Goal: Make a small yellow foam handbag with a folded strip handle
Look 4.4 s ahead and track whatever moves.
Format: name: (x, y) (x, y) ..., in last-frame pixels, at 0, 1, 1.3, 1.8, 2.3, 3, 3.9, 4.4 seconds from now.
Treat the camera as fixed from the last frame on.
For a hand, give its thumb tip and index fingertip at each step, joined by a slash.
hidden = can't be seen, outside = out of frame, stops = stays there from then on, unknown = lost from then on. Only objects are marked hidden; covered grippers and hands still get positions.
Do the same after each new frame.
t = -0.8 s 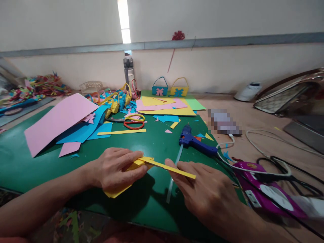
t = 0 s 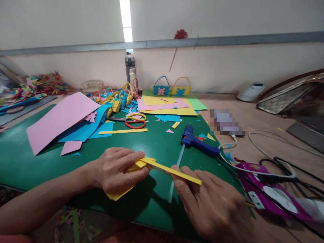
yellow foam handbag with strip handle: (134, 170) (134, 177) (134, 177) (134, 178) (135, 178) (136, 179) (138, 181) (135, 178)
left hand: (140, 171)/(147, 168) (132, 171)/(141, 170) (133, 171)/(145, 166) (135, 169)/(143, 157) (135, 174)/(143, 167) (135, 170)/(146, 161) (138, 170)/(150, 165) (141, 171)/(148, 165)
right hand: (180, 182)/(171, 170) (184, 179)/(168, 169) (184, 179)/(168, 168) (183, 178)/(168, 169) (184, 180)/(169, 169) (181, 180)/(168, 171) (178, 176)/(171, 174) (176, 175)/(167, 166)

